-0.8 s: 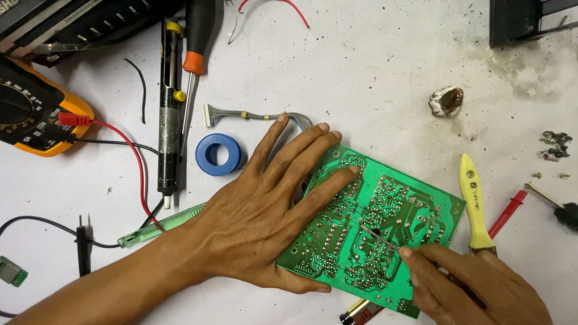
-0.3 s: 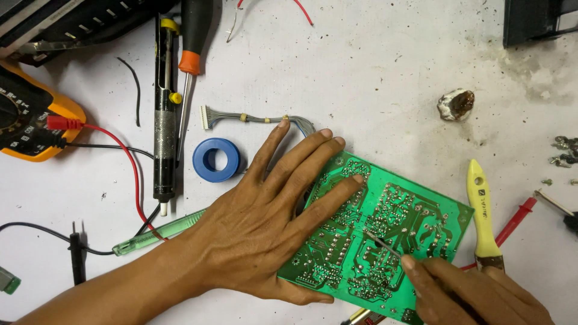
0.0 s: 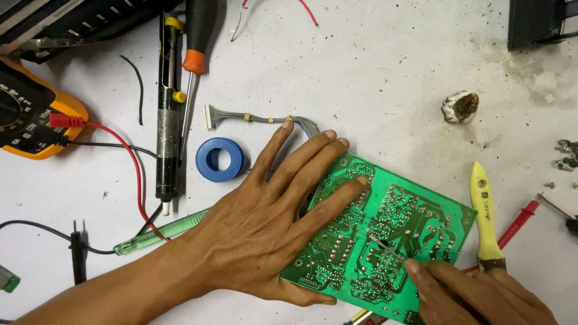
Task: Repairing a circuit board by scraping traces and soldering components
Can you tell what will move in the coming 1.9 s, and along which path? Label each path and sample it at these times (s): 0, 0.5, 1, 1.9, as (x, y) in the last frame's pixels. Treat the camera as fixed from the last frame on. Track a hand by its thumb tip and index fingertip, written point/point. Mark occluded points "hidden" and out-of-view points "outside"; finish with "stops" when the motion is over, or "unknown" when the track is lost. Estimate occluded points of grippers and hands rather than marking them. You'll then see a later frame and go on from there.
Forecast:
green circuit board: (379, 237) (379, 237) (378, 240) (387, 223)
thin metal scraping tool: (404, 259) (403, 259) (401, 257) (410, 246)
left hand: (342, 307)/(366, 181) (343, 308)/(366, 181) (343, 310)/(366, 185) (377, 301)/(353, 187)
right hand: (444, 280)/(411, 259) (437, 278)/(408, 261) (430, 279)/(413, 262) (438, 276)/(427, 246)

